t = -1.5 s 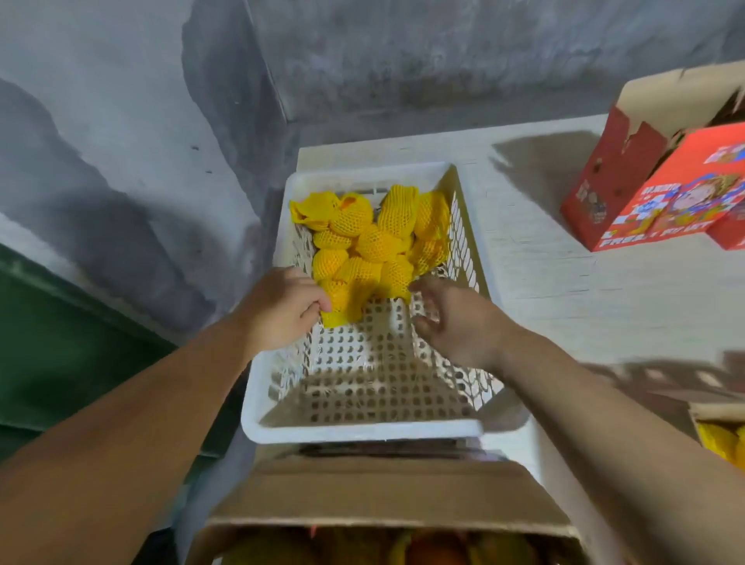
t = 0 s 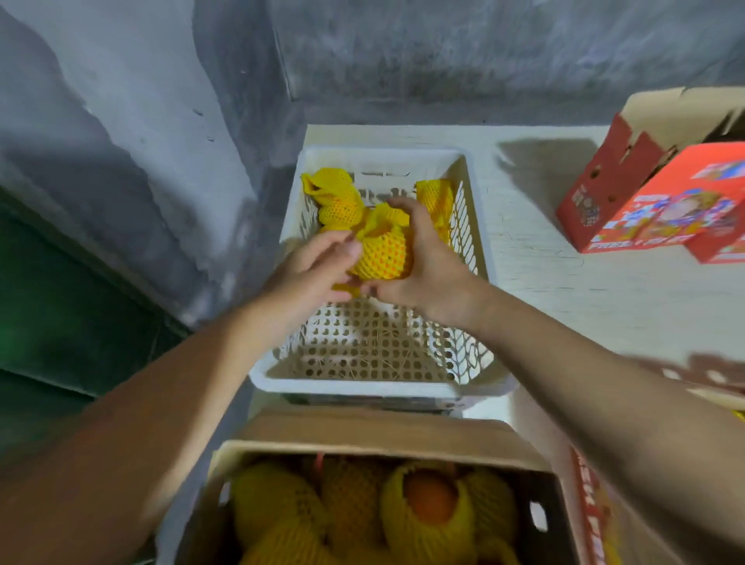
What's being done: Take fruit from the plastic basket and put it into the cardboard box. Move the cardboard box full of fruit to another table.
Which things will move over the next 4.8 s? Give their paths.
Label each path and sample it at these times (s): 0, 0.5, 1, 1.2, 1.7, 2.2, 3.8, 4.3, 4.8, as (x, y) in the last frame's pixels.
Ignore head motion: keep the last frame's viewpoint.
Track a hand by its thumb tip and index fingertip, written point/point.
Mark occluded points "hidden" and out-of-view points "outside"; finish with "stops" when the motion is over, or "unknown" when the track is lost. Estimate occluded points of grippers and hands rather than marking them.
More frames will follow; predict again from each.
open cardboard fruit box: (378, 501) (378, 501) (378, 501) (378, 501) (378, 501) (378, 501) (360, 522) (637, 556) outside
fruit in yellow foam net: (382, 249) (334, 506) (316, 551) outside outside outside (331, 500) outside outside
left hand: (363, 252)/(361, 236) outside/(262, 555) outside outside outside unknown
right hand: (370, 289)/(392, 205) outside/(320, 543) outside outside unknown

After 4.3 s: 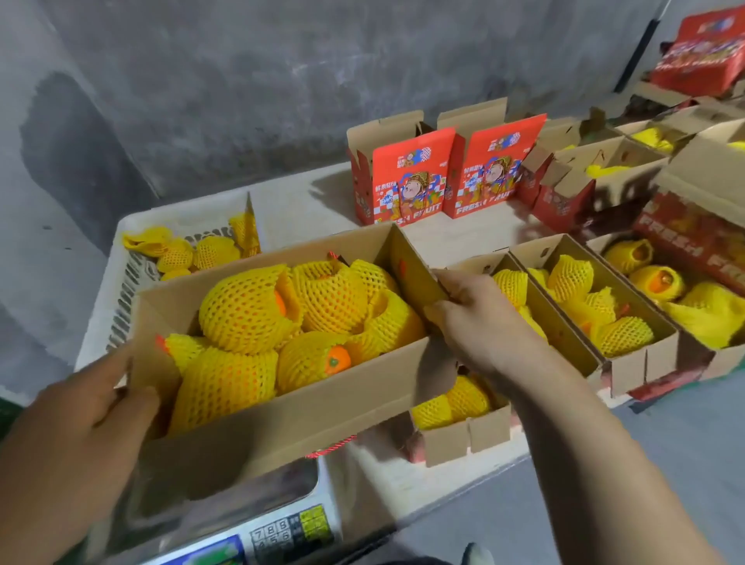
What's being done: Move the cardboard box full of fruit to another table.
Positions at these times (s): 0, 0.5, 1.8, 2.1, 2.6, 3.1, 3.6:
open cardboard fruit box: (291, 355) (501, 257) (454, 230) (438, 225) (438, 224) (440, 216) (440, 216)
fruit in yellow foam net: (248, 309) (448, 243) (420, 231) (408, 217) (422, 212) (429, 208) (429, 208)
right hand: (435, 311)/(411, 307) (585, 214)/(564, 200) (505, 229)/(497, 224) (471, 243)/(473, 249) (482, 246)/(476, 242) (522, 214)/(519, 213) (578, 193)/(574, 193)

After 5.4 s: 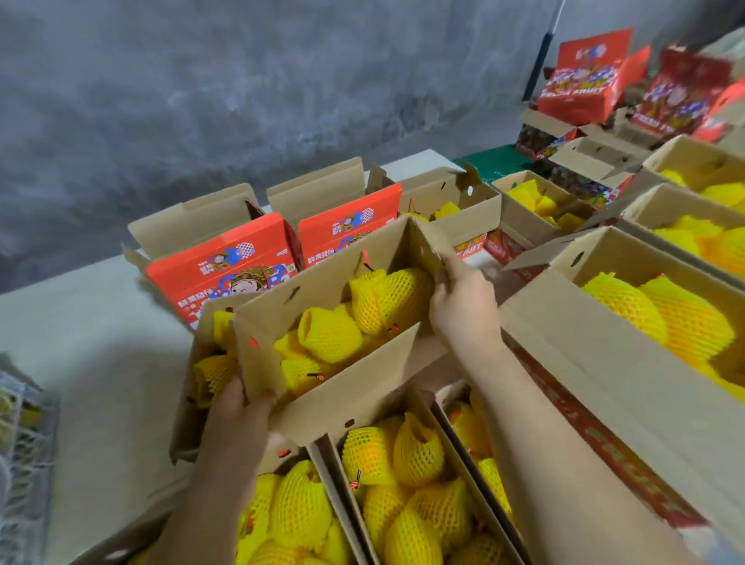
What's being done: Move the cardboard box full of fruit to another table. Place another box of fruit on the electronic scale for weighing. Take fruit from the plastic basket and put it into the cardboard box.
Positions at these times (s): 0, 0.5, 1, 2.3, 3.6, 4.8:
open cardboard fruit box: (343, 328) (203, 430) outside outside outside outside
right hand: (443, 281)/(432, 255) (412, 359)/(419, 275) outside outside unknown

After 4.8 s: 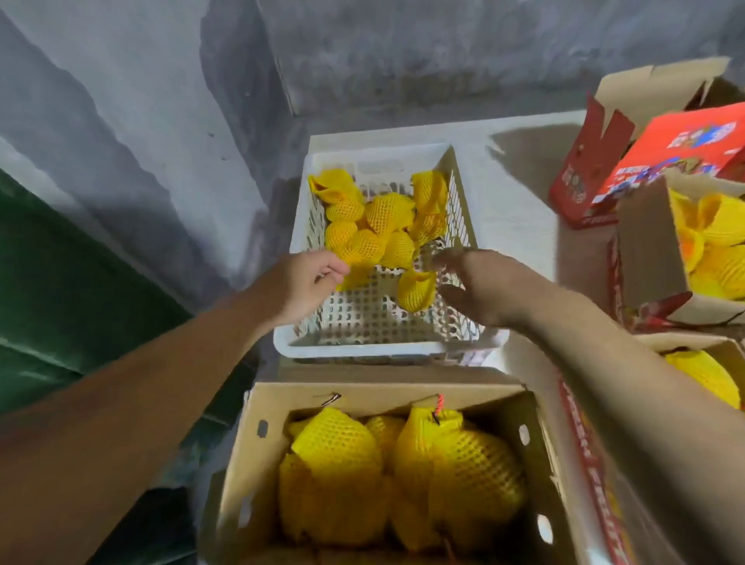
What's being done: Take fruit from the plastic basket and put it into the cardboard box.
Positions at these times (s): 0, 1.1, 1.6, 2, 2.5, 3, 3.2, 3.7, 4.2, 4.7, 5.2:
fruit in yellow foam net: (416, 290) (374, 273) (357, 253) (356, 240) (348, 268) (335, 523) (335, 523) hidden hidden hidden hidden
fruit in yellow foam net: (397, 248) (397, 248) (401, 255) (389, 255) (397, 270) (473, 536) outside outside outside outside hidden
left hand: (332, 272)/(343, 268) (385, 289)/(371, 246) (372, 271)/(352, 231) (366, 251)/(346, 237) (350, 291)/(339, 244) (261, 552)/(266, 429) outside outside outside outside outside
right hand: (441, 287)/(430, 259) (376, 246)/(370, 265) (411, 273)/(401, 241) (379, 269)/(394, 244) (356, 309)/(368, 258) outside/(500, 489) outside outside outside outside/(318, 533) outside

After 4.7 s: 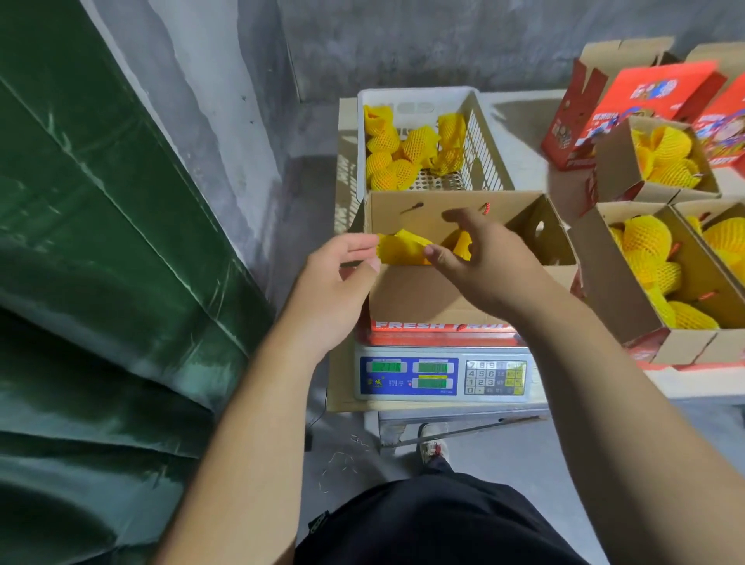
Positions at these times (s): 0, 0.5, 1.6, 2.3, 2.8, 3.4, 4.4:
fruit in yellow foam net: (420, 143) (420, 143) (420, 143) (419, 154) (403, 183) (397, 184) (427, 196)
fruit in yellow foam net: (402, 172) (402, 172) (402, 172) (402, 172) (402, 172) (406, 184) (529, 170)
left hand: (374, 259)/(381, 236) (406, 248)/(413, 232) (386, 170)/(390, 172) (396, 175)/(391, 174) (413, 168)/(392, 162) (411, 174)/(395, 157) (457, 159)/(416, 140)
right hand: (424, 249)/(443, 212) (420, 262)/(419, 232) (439, 173)/(435, 150) (421, 163)/(420, 140) (393, 160)/(379, 175) (421, 185)/(408, 163) (514, 162)/(533, 142)

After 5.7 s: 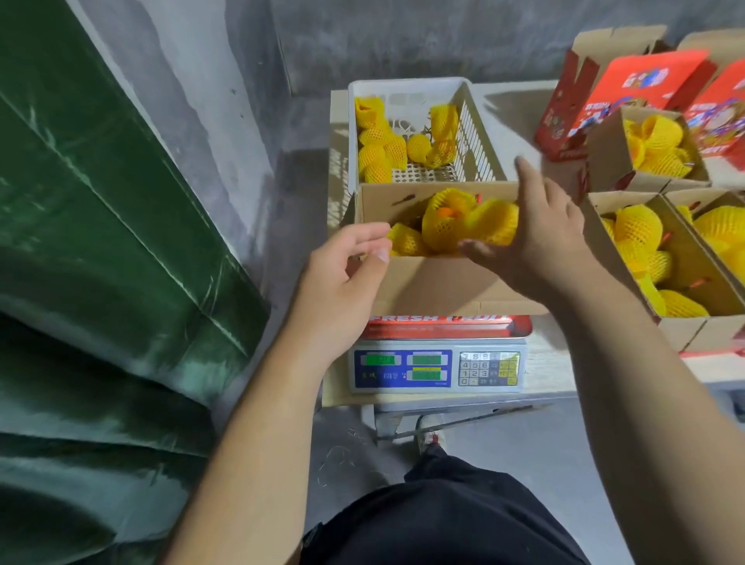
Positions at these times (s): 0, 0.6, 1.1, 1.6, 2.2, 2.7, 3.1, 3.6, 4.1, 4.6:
fruit in yellow foam net: (491, 221) hidden hidden (486, 250) (486, 250) (486, 250) (486, 250) (486, 250) hidden hidden
fruit in yellow foam net: (377, 175) (377, 175) (377, 175) (377, 175) (377, 175) (387, 185) (407, 180) (423, 123) (421, 190) (410, 246)
left hand: (384, 248)/(393, 224) (387, 249)/(397, 229) (400, 234)/(409, 215) (429, 116)/(442, 108) (385, 179)/(386, 182) (387, 176)/(385, 183) (392, 171)/(392, 173) (419, 156)/(406, 115) (374, 226)/(352, 180) (391, 252)/(403, 232)
right hand: (466, 243)/(520, 161) (428, 258)/(432, 214) (430, 247)/(428, 213) (454, 133)/(449, 112) (400, 183)/(378, 157) (400, 197)/(390, 169) (410, 192)/(399, 165) (432, 96)/(422, 108) (427, 192)/(424, 153) (412, 251)/(400, 223)

